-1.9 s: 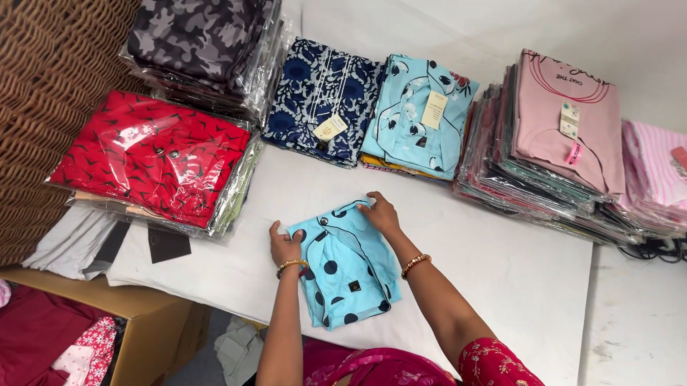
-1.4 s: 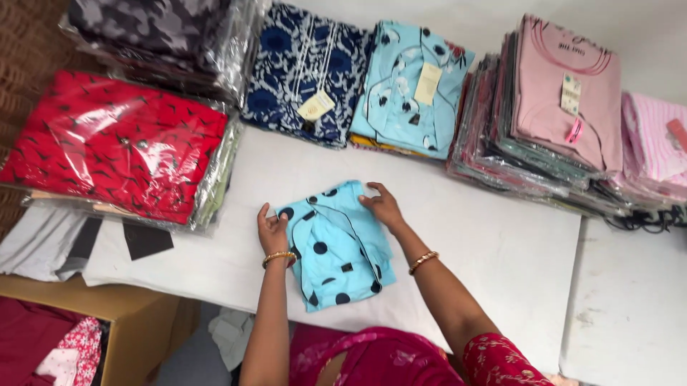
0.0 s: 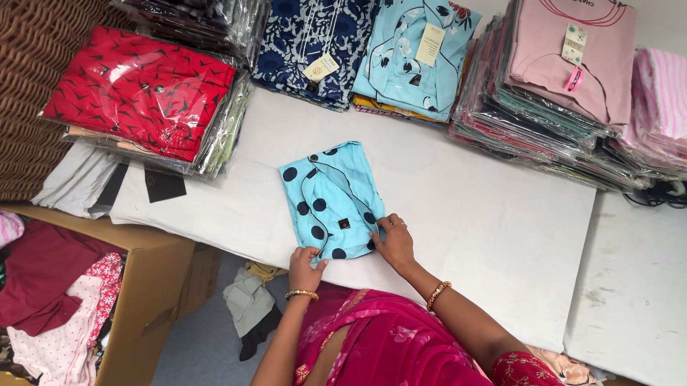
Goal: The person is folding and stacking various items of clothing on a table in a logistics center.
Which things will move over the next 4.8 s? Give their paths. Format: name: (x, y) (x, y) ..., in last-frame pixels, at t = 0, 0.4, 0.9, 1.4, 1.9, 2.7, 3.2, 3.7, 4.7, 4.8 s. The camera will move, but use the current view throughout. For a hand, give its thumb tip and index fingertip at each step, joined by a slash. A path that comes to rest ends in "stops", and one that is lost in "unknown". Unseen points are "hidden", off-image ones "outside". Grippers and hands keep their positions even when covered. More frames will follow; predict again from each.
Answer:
left hand: (325, 260)/(316, 251) (313, 249)/(305, 251) (318, 267)/(312, 248) (315, 240)/(304, 215) (307, 252)/(291, 232) (307, 212)/(298, 207) (296, 172)/(295, 176) (297, 172)/(302, 175) (288, 169)/(289, 174) (287, 169)/(288, 173)
right hand: (373, 232)/(377, 225) (378, 230)/(384, 227) (373, 242)/(367, 232) (359, 226)/(359, 208) (375, 220)/(382, 205) (380, 209)/(385, 211) (381, 210)/(383, 214) (389, 190)/(391, 195) (360, 145)/(370, 160) (355, 149)/(366, 159)

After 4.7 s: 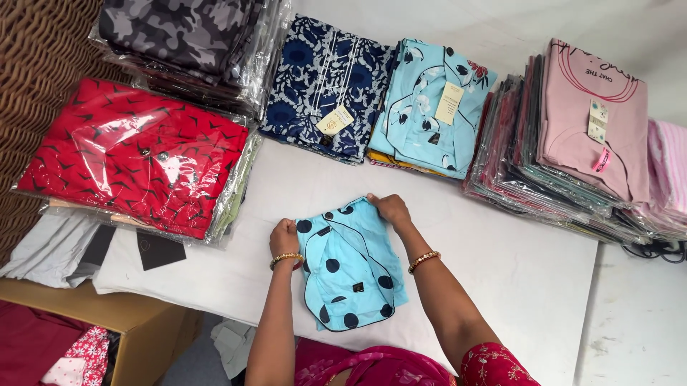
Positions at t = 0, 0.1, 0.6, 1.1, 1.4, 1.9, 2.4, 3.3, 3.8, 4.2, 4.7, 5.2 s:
light blue polka-dot shirt: (349, 264) (349, 263) (349, 260) (350, 264) (349, 262) (345, 267) (347, 269) (347, 272) (424, 222) (464, 114) (453, 129) (439, 138)
left hand: (294, 222)/(294, 226) (292, 222)/(293, 226) (291, 219)/(291, 225) (309, 261)/(292, 248) (333, 301)/(322, 289) (321, 301)/(311, 285) (344, 307)/(340, 276) (328, 308)/(316, 295) (398, 223)/(389, 193) (426, 129)/(411, 107) (419, 134)/(413, 113) (445, 108)/(449, 82)
right hand: (370, 197)/(381, 212) (366, 201)/(376, 212) (378, 202)/(385, 208) (391, 250)/(398, 251) (395, 278)/(402, 268) (386, 293)/(392, 273) (385, 297)/(388, 284) (385, 292)/(390, 274) (466, 231)/(462, 203) (498, 162)/(528, 129) (478, 163)/(505, 138) (439, 131)/(455, 105)

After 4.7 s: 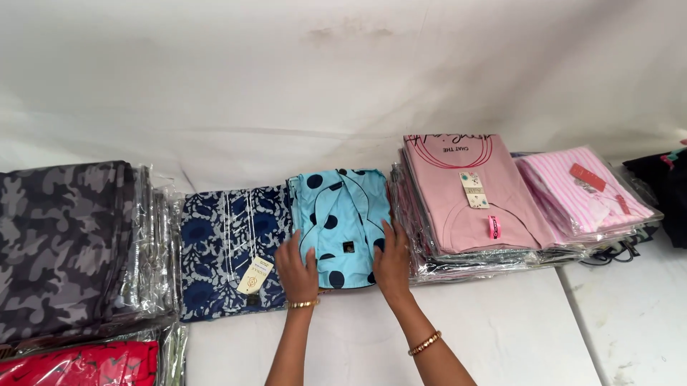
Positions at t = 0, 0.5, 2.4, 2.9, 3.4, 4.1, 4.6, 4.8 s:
maroon T-shirt: outside outside outside outside outside (366, 375) (374, 384) (408, 385)
left hand: (313, 247)/(299, 231) (333, 204)/(325, 182) outside unknown
right hand: (377, 247)/(385, 219) (335, 228)/(338, 200) outside/(361, 379) outside/(401, 380) outside (485, 362)/(488, 344) (480, 358)/(479, 350) (552, 350)/(554, 344)

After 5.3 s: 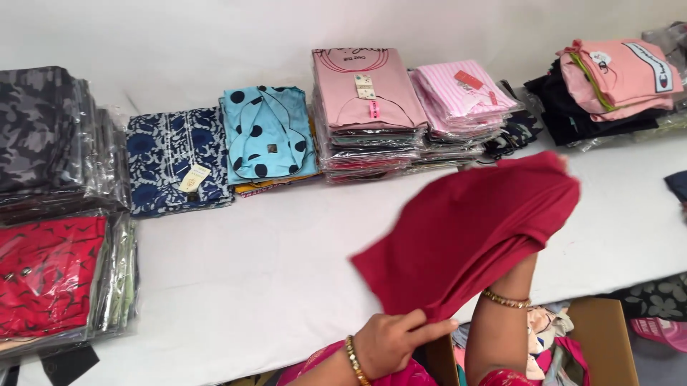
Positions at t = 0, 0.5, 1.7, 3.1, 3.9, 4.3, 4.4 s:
maroon T-shirt: (467, 236) (347, 250) (316, 260) (320, 255) (326, 263) stops
left hand: (414, 334)/(451, 319) (288, 306)/(273, 285) (294, 347)/(302, 336) (257, 317)/(254, 288) (290, 293)/(291, 286) (283, 317)/(265, 290) (277, 323)/(263, 298)
right hand: (485, 168)/(489, 166) (286, 200)/(282, 181) (404, 313)/(394, 291) (415, 281)/(407, 274) (324, 287)/(308, 260) (309, 268)/(314, 258) (309, 268)/(316, 258)

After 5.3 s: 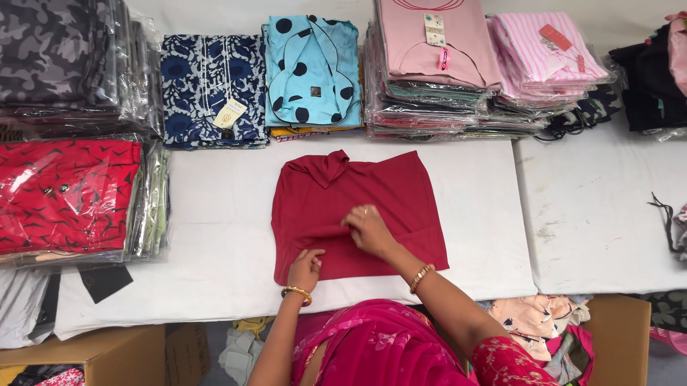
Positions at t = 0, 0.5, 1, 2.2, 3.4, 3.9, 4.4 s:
maroon T-shirt: (356, 219) (356, 216) (356, 214) (364, 215) (355, 236) (359, 241) (359, 218)
left hand: (318, 264)/(323, 254) (308, 265)/(305, 243) (309, 278)/(312, 267) (307, 154)/(306, 148) (273, 235)/(273, 226) (284, 210)/(282, 208) (315, 198)/(307, 184)
right hand: (355, 232)/(347, 225) (369, 253)/(366, 243) (361, 244)/(364, 227) (419, 154)/(420, 144) (435, 202)/(434, 197) (423, 206)/(427, 200) (410, 191)/(414, 173)

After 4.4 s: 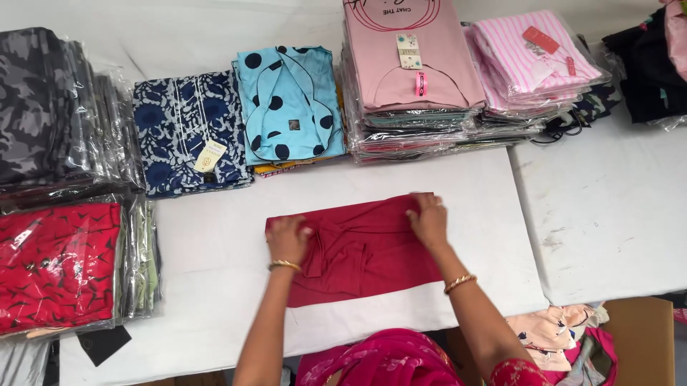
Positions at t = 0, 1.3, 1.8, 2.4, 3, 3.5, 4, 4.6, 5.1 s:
left hand: (309, 232)/(299, 217) (326, 281)/(342, 265) (312, 282)/(315, 272) (299, 274)/(292, 257) (311, 255)/(314, 233) (296, 291)/(280, 272) (297, 293)/(281, 265) (278, 233)/(271, 229) (271, 232)/(273, 215)
right hand: (406, 215)/(409, 197) (366, 289)/(365, 266) (364, 267)/(359, 257) (410, 261)/(408, 241) (371, 270)/(366, 254) (433, 251)/(442, 233) (439, 243)/(445, 240) (401, 272)/(398, 248) (402, 274)/(398, 253)

